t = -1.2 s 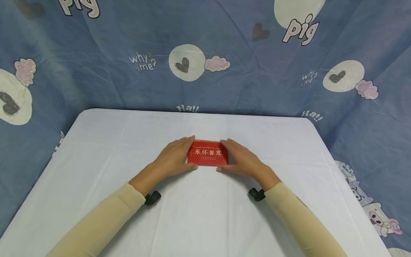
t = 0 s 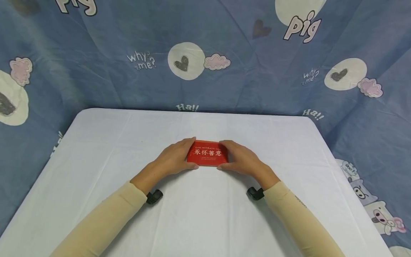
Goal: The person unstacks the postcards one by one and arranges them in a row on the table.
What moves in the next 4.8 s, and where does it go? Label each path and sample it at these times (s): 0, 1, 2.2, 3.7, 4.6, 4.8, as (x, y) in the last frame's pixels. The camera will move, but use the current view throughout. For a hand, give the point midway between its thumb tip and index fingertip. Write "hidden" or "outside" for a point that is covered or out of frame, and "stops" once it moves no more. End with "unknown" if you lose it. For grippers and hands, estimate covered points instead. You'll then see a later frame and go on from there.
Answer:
red postcard with one line of gold characters: (208, 153) (203, 142) (187, 122) (178, 126) stops
left hand: (190, 152) (184, 141) (171, 120) (164, 124) (181, 129) (189, 139)
right hand: (213, 155) (209, 143) (192, 124) (183, 127) (199, 131) (203, 139)

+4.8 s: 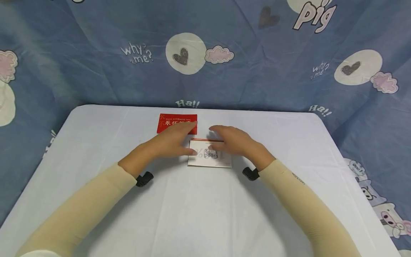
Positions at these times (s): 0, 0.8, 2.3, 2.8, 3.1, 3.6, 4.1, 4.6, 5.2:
white Good Luck postcard: (210, 154) (208, 154) (210, 154) (211, 148) (214, 145) (218, 138) (220, 129) (220, 119) (218, 120)
left hand: (190, 138) (194, 154) (197, 155) (199, 148) (201, 145) (205, 140) (208, 130) (207, 121) (206, 121)
right hand: (204, 139) (212, 155) (212, 155) (216, 148) (218, 144) (222, 140) (224, 131) (221, 121) (220, 121)

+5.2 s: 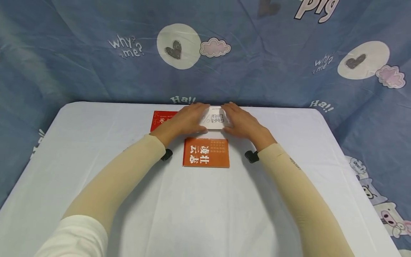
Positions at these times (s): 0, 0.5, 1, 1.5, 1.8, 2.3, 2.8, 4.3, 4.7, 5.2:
left hand: (202, 119) (202, 122) (202, 124) (204, 123) (206, 127) (205, 147) (196, 154) (197, 152) stops
right hand: (217, 118) (216, 122) (217, 122) (220, 123) (217, 132) (210, 152) (213, 154) (212, 154) (212, 154) (214, 151)

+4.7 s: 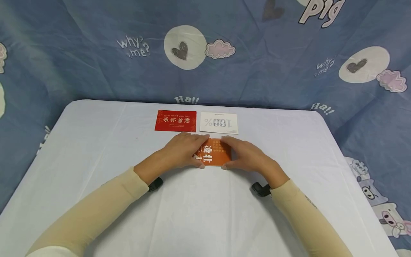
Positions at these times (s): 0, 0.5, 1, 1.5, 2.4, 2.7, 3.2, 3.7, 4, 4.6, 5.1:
orange postcard with white characters: (213, 152) (214, 150) (225, 143) (241, 137) (255, 119) (256, 118) (257, 120) (258, 123) stops
left hand: (200, 152) (202, 150) (214, 142) (230, 135) (244, 118) (246, 116) (248, 119) (248, 121) (248, 122) (250, 116) (234, 119)
right hand: (215, 153) (218, 150) (230, 144) (240, 138) (251, 120) (253, 117) (252, 120) (253, 124) (254, 123) (255, 123) (245, 127)

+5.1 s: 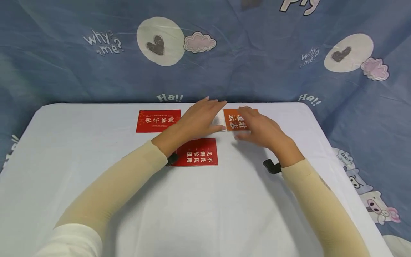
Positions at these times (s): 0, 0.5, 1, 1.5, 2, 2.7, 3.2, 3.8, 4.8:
red postcard with columns of white characters: (195, 153) (195, 153) (195, 153) (183, 154) (185, 155) (186, 154) (187, 153) (183, 149) (142, 144)
left hand: (219, 116) (195, 135) (176, 151) (173, 154) (173, 155) (173, 156) (174, 156) (170, 150) (128, 145)
right hand: (230, 125) (214, 139) (202, 152) (199, 154) (200, 155) (200, 154) (200, 154) (198, 148) (158, 146)

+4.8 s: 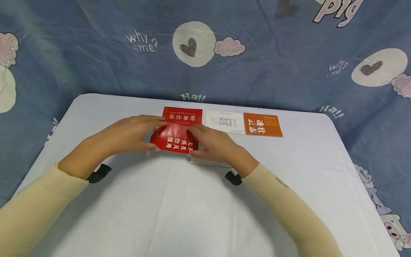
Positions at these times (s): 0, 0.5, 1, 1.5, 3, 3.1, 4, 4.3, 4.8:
red postcard with columns of white characters: (175, 138) (167, 141) (169, 143) (173, 144) (164, 137) stops
white postcard with dark green calligraphy: (209, 161) (209, 161) (209, 161) (209, 161) (209, 161) (209, 161) (220, 152) (220, 151) (222, 148)
left hand: (155, 138) (148, 140) (152, 142) (155, 144) (178, 147) (185, 149) (201, 152) (202, 152) (205, 149)
right hand: (182, 142) (174, 145) (177, 146) (180, 148) (217, 150) (220, 153) (228, 154) (228, 154) (231, 152)

